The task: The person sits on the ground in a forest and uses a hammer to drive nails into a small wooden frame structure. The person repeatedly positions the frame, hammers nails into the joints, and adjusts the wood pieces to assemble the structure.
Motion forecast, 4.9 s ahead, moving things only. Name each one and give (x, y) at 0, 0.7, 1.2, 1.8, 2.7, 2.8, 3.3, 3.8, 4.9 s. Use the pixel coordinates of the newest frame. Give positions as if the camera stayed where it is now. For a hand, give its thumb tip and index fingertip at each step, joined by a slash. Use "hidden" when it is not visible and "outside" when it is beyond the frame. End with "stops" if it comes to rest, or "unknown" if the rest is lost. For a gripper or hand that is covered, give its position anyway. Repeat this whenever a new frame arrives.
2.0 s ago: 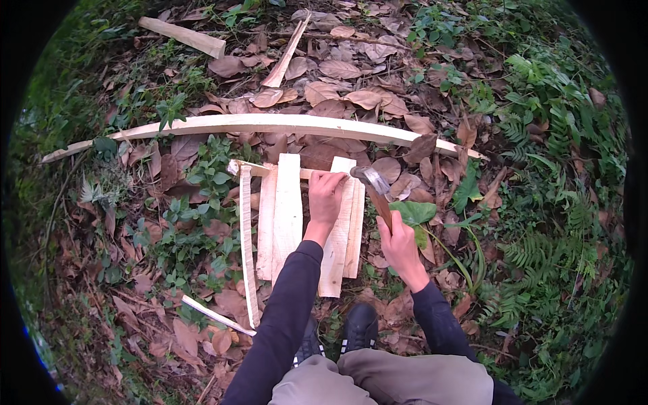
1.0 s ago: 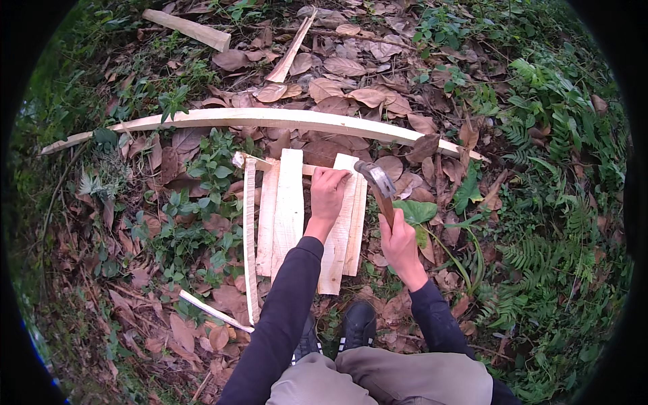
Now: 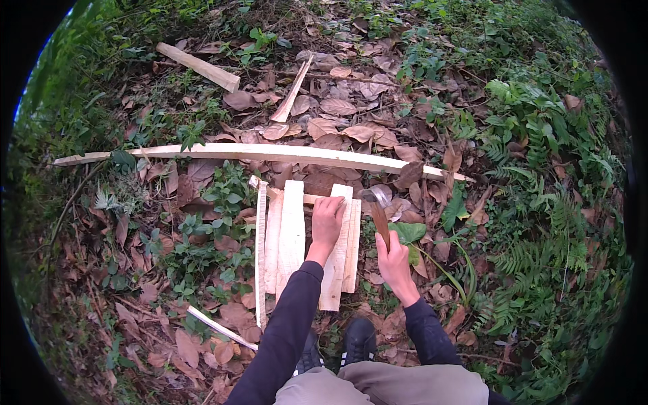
left hand: (343, 207)/(341, 197) (367, 256)/(348, 220) (365, 258)/(352, 241) (358, 241)/(350, 243) (358, 242)/(349, 219) stops

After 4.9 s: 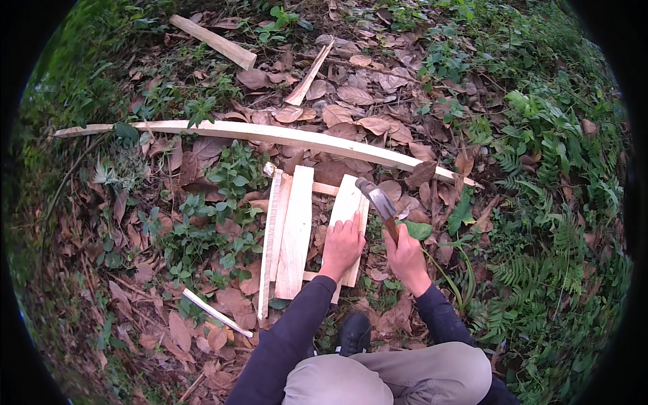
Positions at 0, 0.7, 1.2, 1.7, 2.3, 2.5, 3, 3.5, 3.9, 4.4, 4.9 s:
claw hammer with wooden handle: (386, 214) (389, 215) (385, 215) (386, 222) (382, 219) (382, 221) (384, 224) (385, 227) (379, 206) (379, 197) (394, 190)
left hand: (361, 235)/(356, 212) (361, 238)/(356, 216) (363, 239)/(353, 212) (371, 260)/(354, 228) (365, 261)/(354, 227) stops
right hand: (384, 233)/(394, 232) (389, 233)/(396, 237) (387, 236)/(394, 241) (389, 243)/(393, 247) (384, 241)/(389, 241) (385, 244)/(389, 243) (386, 248)/(390, 249) (387, 248)/(391, 250) (387, 229)/(395, 229) (387, 219)/(398, 221) (395, 217)/(405, 216)

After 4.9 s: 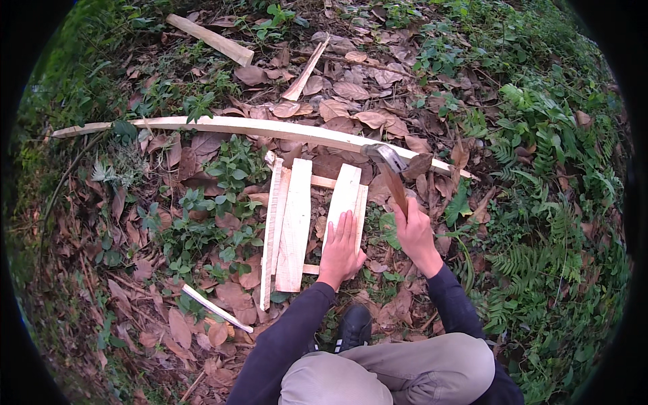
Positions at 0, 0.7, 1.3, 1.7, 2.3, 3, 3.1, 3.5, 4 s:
claw hammer with wooden handle: (393, 179) (376, 196) (375, 194) (380, 192) (391, 184) (380, 185) (387, 182) (394, 186) (384, 187)
left hand: (363, 251)/(353, 217) (367, 250)/(354, 216) (368, 251)/(357, 216) (367, 253)/(356, 216) (368, 245)/(351, 208) stops
right hand: (394, 206)/(404, 206) (384, 217)/(393, 216) (385, 215)/(395, 212) (386, 213)/(395, 212) (396, 211)/(402, 211) (390, 209)/(398, 208) (391, 209)/(399, 208) (390, 208)/(398, 206) (385, 214)/(394, 215)

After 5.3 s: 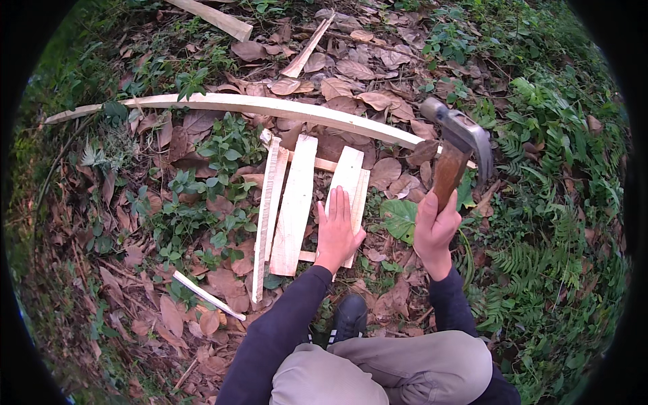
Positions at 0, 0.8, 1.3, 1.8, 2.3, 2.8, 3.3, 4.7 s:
claw hammer with wooden handle: (449, 170) (396, 208) (386, 213) (390, 229) (415, 271) (413, 265) (412, 264) (433, 196)
left hand: (364, 229)/(344, 192) (355, 214)/(328, 189) (344, 213)/(323, 196) (359, 187)/(356, 175) (381, 177)/(388, 170) (386, 186)/(395, 177) (387, 181)/(395, 170) (248, 343)/(247, 335)
right hand: (418, 194)/(422, 192) (392, 227)/(394, 234) (379, 233)/(380, 241) (381, 250)/(383, 256) (404, 285)/(404, 289) (400, 285)/(402, 291) (399, 285)/(400, 290) (460, 216)/(466, 203)

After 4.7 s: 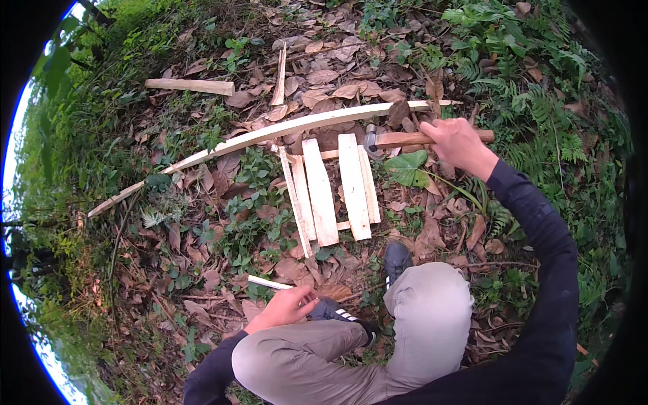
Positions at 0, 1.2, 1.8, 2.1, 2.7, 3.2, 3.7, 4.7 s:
claw hammer with wooden handle: (405, 139) (448, 235) (438, 237) (420, 246) (448, 281) (444, 287) (431, 284) (419, 260)
left hand: (316, 303)/(314, 298) (318, 274)/(318, 270) (364, 246)/(362, 242) (358, 234)/(353, 231) (337, 349)/(344, 344) (361, 352)/(359, 349) (350, 366)/(350, 362) (368, 312)/(365, 308)
right hand: (434, 143)/(431, 131) (465, 247)/(478, 236) (453, 252)/(467, 246) (418, 268)/(422, 264) (428, 302)/(426, 306) (426, 311)/(426, 312) (419, 309)/(421, 312) (411, 282)/(416, 286)

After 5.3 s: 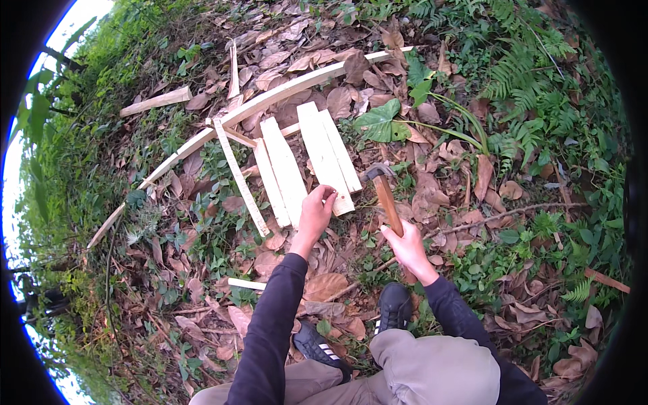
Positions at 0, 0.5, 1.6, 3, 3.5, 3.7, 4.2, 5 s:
claw hammer with wooden handle: (387, 199) (385, 206) (383, 207) (372, 206) (369, 205) (371, 202) (368, 204) (371, 200)

